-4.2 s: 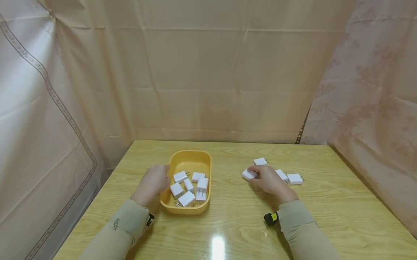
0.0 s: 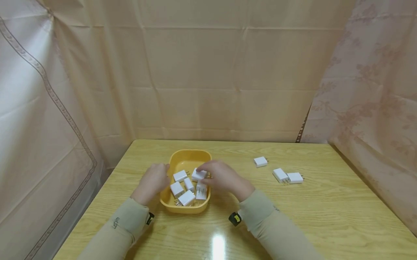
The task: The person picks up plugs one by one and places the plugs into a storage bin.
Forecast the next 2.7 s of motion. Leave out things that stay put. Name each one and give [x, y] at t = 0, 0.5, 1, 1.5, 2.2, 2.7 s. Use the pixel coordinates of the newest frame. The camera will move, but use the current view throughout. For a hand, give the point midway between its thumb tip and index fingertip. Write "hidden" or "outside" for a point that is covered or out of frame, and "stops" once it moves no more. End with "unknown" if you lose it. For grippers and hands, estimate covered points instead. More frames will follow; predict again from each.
white plug adapter: [199, 174] [194, 177] [191, 181] stops
right hand: [199, 177] [194, 180] [192, 181] [193, 179] [207, 171] [222, 164]

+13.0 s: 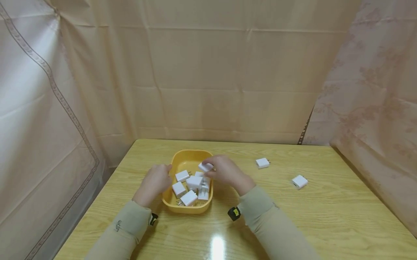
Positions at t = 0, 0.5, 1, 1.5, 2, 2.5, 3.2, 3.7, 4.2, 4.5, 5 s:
right hand: [204, 169] [202, 171] [201, 170] [206, 169] [221, 165] [236, 162] [258, 160] [271, 160] [282, 160] [287, 161] [292, 163]

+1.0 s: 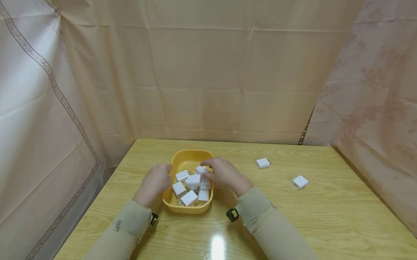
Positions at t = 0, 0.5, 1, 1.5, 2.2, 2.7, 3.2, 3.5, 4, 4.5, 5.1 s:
right hand: [201, 170] [206, 169] [221, 165] [236, 162] [259, 160] [272, 160] [282, 161] [288, 161] [293, 163] [294, 167] [294, 174]

